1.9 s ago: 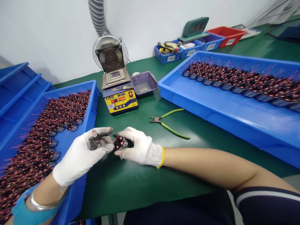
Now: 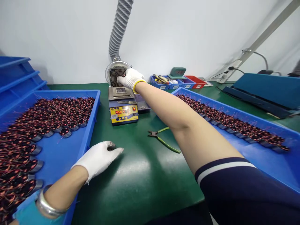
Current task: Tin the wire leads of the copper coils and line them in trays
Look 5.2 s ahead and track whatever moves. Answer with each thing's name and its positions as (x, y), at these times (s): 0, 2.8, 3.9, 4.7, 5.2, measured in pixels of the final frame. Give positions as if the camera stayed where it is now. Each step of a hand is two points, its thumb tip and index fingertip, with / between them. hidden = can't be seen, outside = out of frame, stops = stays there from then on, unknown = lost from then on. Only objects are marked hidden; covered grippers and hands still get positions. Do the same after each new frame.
copper wire coil: hidden hidden (127, 140) (127, 146) (135, 95)
left hand: (122, 147)/(117, 147) (74, 143)/(65, 127) (137, 146)/(120, 140) (104, 123)/(110, 118) (123, 133)/(121, 131)
right hand: (119, 78)/(124, 76) (152, 170)/(142, 165) unknown

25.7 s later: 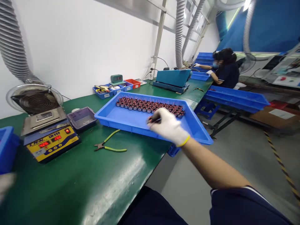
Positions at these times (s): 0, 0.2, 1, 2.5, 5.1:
copper wire coil: (154, 119) (100, 169) (88, 177) (90, 176) (180, 115)
green-handled cutting pliers: (109, 144) (109, 144) (109, 144) (108, 153) (104, 147)
right hand: (150, 123)/(153, 120) (100, 175)/(102, 166) (106, 167)/(102, 140) (111, 149)/(98, 146) (176, 117)/(180, 113)

